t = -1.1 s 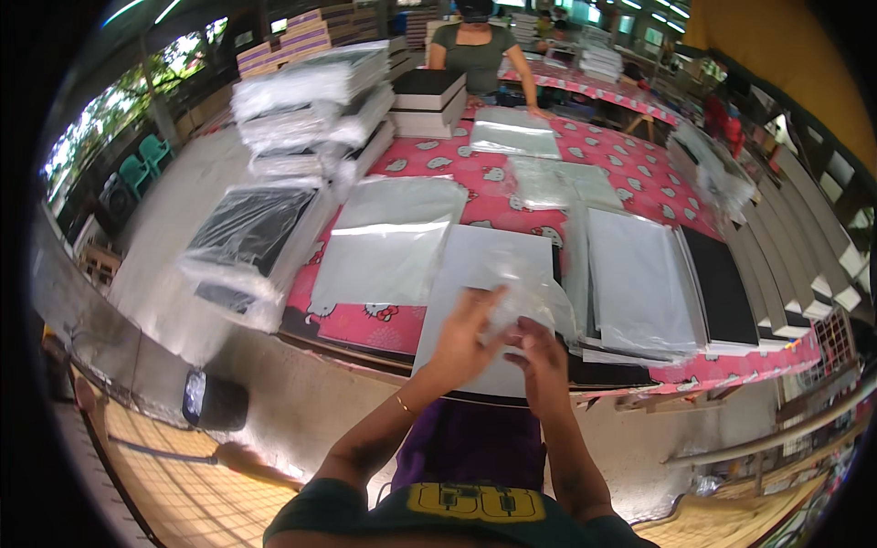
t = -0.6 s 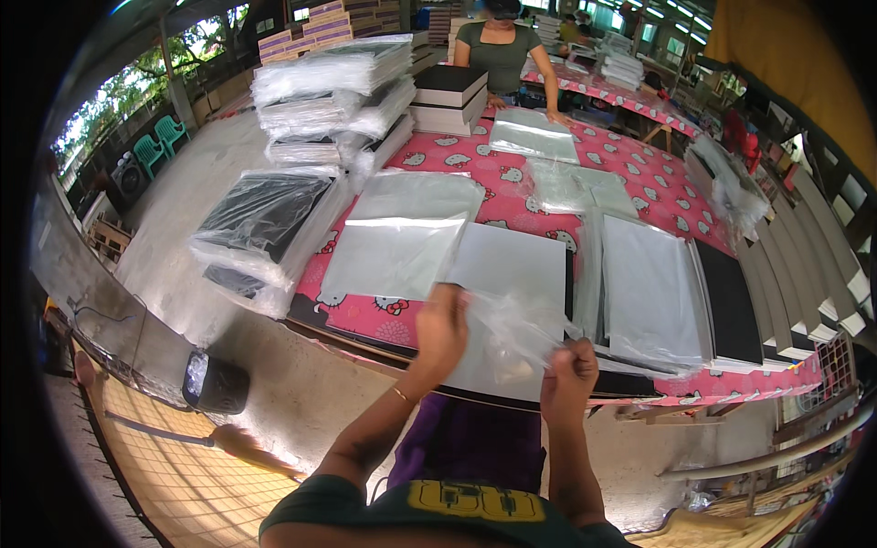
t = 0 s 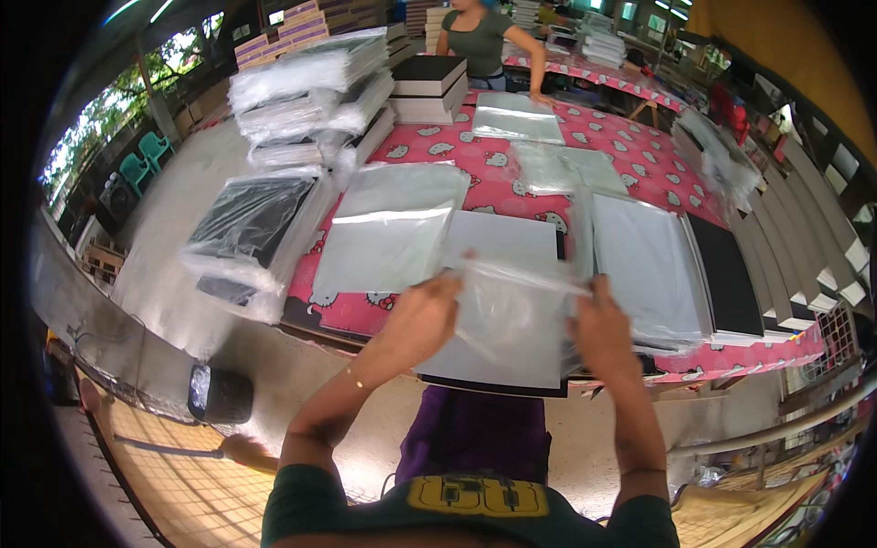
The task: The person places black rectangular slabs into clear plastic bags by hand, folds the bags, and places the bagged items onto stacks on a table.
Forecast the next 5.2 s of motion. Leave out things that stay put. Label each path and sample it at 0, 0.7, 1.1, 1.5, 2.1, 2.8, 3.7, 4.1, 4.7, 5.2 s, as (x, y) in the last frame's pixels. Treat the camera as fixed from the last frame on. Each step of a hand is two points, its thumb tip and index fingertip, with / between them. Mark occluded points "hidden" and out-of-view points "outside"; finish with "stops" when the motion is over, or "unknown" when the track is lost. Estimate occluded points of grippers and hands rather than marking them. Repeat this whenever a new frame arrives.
clear plastic bag: (514, 307) (498, 345) (510, 352) (525, 371) (493, 407) (500, 334) (495, 154) (534, 166) (599, 202) (649, 227)
black rectangular slab with one white face: (496, 290) (496, 290) (496, 290) (496, 290) (496, 290) (501, 308) (498, 162) (537, 173) (601, 208) (649, 231)
left hand: (452, 315)/(456, 305) (439, 304)/(453, 318) (446, 318)/(447, 338) (449, 374)/(445, 374) (417, 388)/(418, 367) (340, 299)/(364, 271) (416, 207)/(410, 186) (491, 204)/(488, 196) (543, 267)/(544, 256) (477, 292)/(474, 280)
right hand: (578, 319)/(575, 298) (607, 349)/(589, 356) (617, 348)/(597, 340) (597, 383)/(570, 369) (564, 404)/(571, 382) (659, 349)/(642, 300) (613, 255)/(600, 255) (647, 263)/(646, 249) (664, 289)/(663, 283) (695, 305)/(695, 303)

